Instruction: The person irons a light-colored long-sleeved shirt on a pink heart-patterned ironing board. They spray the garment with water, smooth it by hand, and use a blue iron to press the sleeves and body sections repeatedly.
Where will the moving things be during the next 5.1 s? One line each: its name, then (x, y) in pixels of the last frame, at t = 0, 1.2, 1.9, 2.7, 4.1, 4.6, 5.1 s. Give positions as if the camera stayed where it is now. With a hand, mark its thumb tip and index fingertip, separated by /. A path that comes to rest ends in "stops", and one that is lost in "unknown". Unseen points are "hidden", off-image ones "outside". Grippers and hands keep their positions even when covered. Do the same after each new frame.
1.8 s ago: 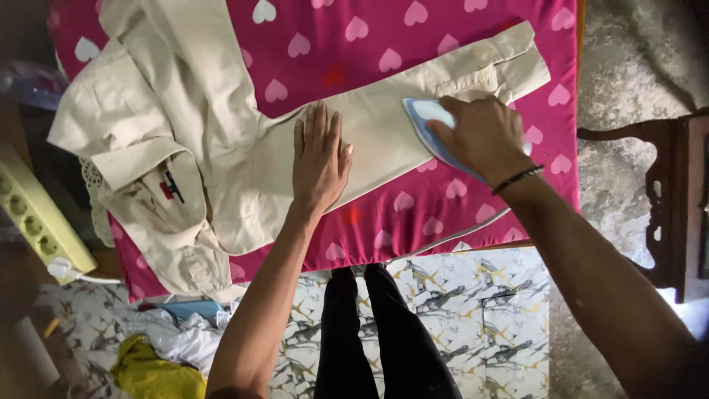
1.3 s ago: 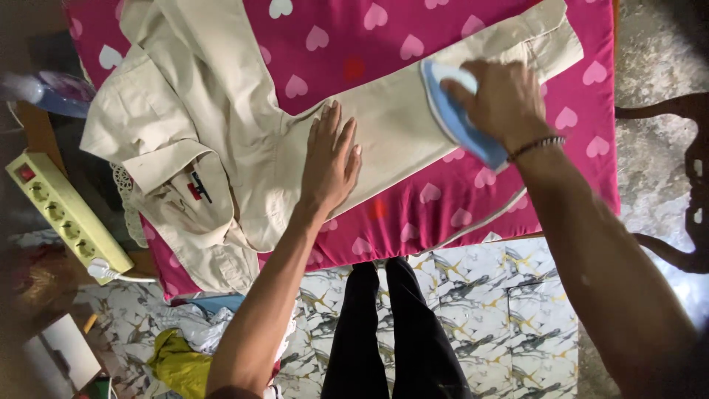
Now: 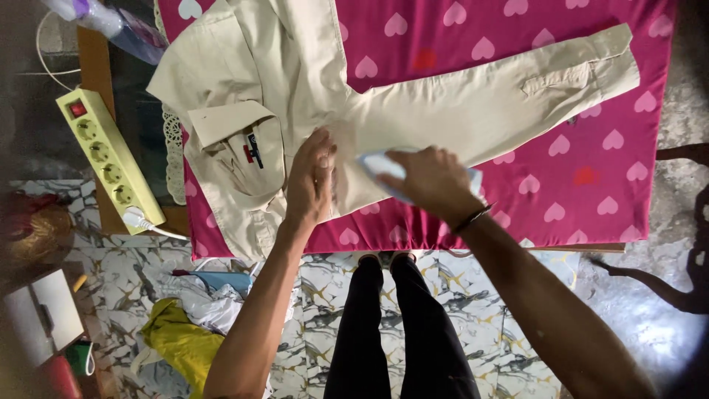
blue and white iron: (410, 175) (594, 146) (567, 162) (458, 151) (375, 164) (490, 134) (540, 126)
left hand: (324, 157)/(332, 143) (483, 159)/(487, 127) (482, 160)/(482, 129) (401, 151)/(394, 120) (309, 188)/(297, 166) (402, 171)/(386, 134) (402, 170)/(389, 135)
right hand: (378, 176)/(387, 155) (601, 117)/(625, 107) (577, 130)/(591, 123) (450, 127)/(466, 113) (343, 178)/(353, 158) (475, 115)/(491, 100) (532, 102)/(552, 95)

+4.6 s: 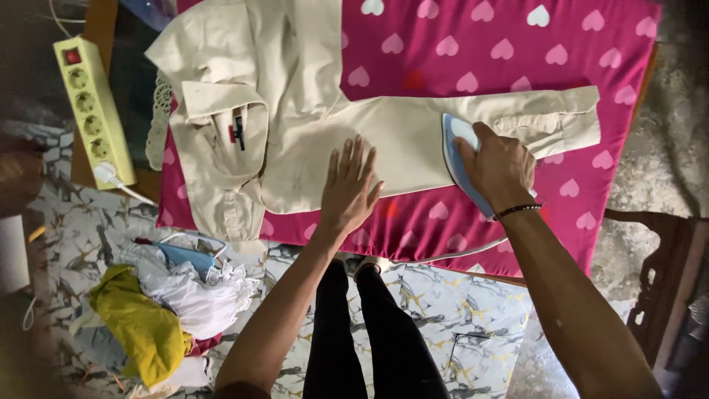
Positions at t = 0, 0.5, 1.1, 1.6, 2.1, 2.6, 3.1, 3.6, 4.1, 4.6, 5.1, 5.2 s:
blue and white iron: (470, 163) (519, 163) (550, 168) (419, 166) (120, 162) (109, 118) (122, 113) stops
cream long-sleeved shirt: (305, 122) (305, 122) (305, 122) (305, 122) (305, 122) (305, 122) (305, 122) (274, 132) (329, 158) (501, 111) outside (632, 157)
left hand: (384, 184)/(373, 147) (384, 183)/(376, 148) (411, 200)/(412, 179) (416, 295)/(420, 292) (148, 252)/(154, 268) (172, 226)/(158, 216) (239, 212)/(198, 183) (222, 189)/(216, 188) (349, 264)/(246, 143) (399, 211)/(382, 173) (477, 115)/(499, 19) (595, 130)/outside
right hand: (457, 143)/(475, 132) (511, 141)/(529, 137) (547, 146)/(566, 144) (410, 142)/(433, 145) (128, 186)/(156, 166) (114, 138)/(124, 117) (133, 149)/(148, 123) (255, 223)/(266, 160) (399, 184)/(370, 161) unknown

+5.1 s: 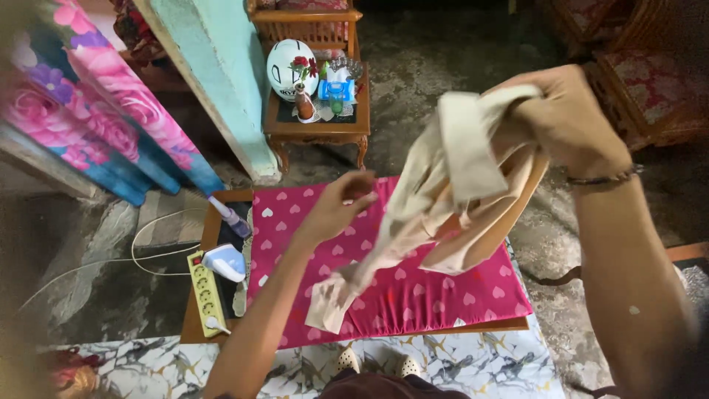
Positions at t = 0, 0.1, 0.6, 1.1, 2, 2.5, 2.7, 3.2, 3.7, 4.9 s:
blue and white iron: (225, 263) (225, 263) (225, 263) (225, 263) (225, 263) (225, 263) (225, 263) (225, 263) (225, 263) (183, 276)
cream long-sleeved shirt: (454, 188) (439, 207) (442, 218) (410, 238) (571, 195) (534, 216) (482, 230) (414, 215) (381, 196) (322, 211)
left hand: (374, 199)/(374, 178) (400, 192)/(396, 151) (378, 215)/(378, 208) (432, 193)/(429, 181) (362, 238)/(359, 234) (306, 275)/(302, 279) (295, 284)/(291, 288) (265, 272)/(262, 271) (252, 265)/(245, 261) (203, 306)/(193, 301)
right hand: (512, 103)/(490, 97) (483, 124)/(460, 120) (575, 126)/(540, 118) (422, 208)/(408, 170) unknown

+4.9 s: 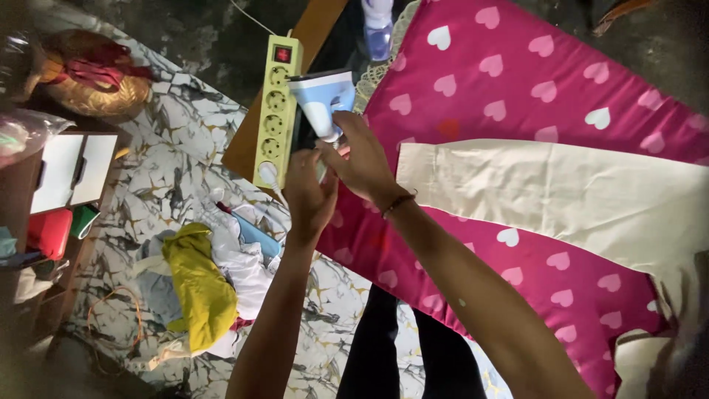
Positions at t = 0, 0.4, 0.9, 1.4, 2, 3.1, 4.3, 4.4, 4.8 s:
blue and white iron: (325, 102) (334, 83) (488, 184) (474, 200) (476, 210) (535, 227) (628, 260) (628, 272) (659, 266)
left hand: (330, 164)/(321, 150) (331, 197)/(327, 185) (446, 281)/(448, 269) (421, 206)/(416, 193) (409, 152)/(400, 150) (475, 183)/(488, 157) (504, 215)/(522, 183) (502, 217)/(518, 184) (580, 237)/(602, 208)
right hand: (321, 145)/(334, 119) (330, 127)/(333, 117) (470, 187)/(487, 200) (463, 190)/(484, 188) (464, 203)/(480, 197) (537, 205)/(549, 210) (642, 240)/(650, 252) (641, 254)/(649, 263) (676, 246)/(682, 260)

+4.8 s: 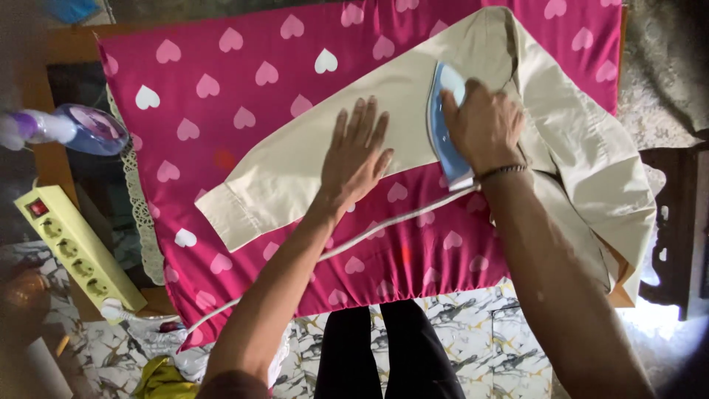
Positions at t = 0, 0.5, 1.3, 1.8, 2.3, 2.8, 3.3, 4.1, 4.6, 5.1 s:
blue and white iron: (453, 122) (480, 90) (472, 77) (483, 69) (448, 105) (412, 151) (415, 150) (466, 112) (403, 150) (355, 155)
left hand: (387, 149)/(378, 112) (395, 150)/(390, 111) (392, 148)/(385, 110) (392, 149)/(384, 111) (315, 128)/(294, 105) (295, 118)/(288, 133) (291, 118)/(284, 134) (292, 121)/(284, 136) (287, 124)/(274, 135) (234, 153)/(226, 173)
right hand: (443, 97)/(467, 100) (475, 57)/(497, 68) (470, 41)/(488, 47) (482, 32)/(504, 34) (440, 74)/(458, 74) (402, 126)/(420, 113) (400, 129)/(420, 116) (461, 84)/(485, 72) (390, 127)/(411, 107) (331, 141)/(349, 117)

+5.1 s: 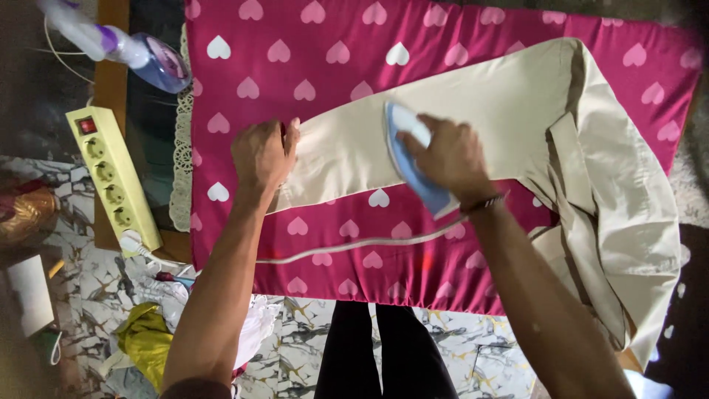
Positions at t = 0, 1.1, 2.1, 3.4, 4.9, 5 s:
blue and white iron: (418, 155) (303, 190) (301, 170) (471, 148) (447, 167) (419, 168)
left hand: (297, 122)/(281, 140) (248, 129)/(244, 156) (245, 129)/(242, 154) (377, 161)/(361, 120) (364, 235)/(364, 231) (359, 257)/(354, 254)
right hand: (402, 135)/(420, 117) (279, 173)/(300, 155) (269, 169)/(291, 151) (464, 123)/(484, 115) (432, 142)/(449, 130) (403, 147)/(420, 137)

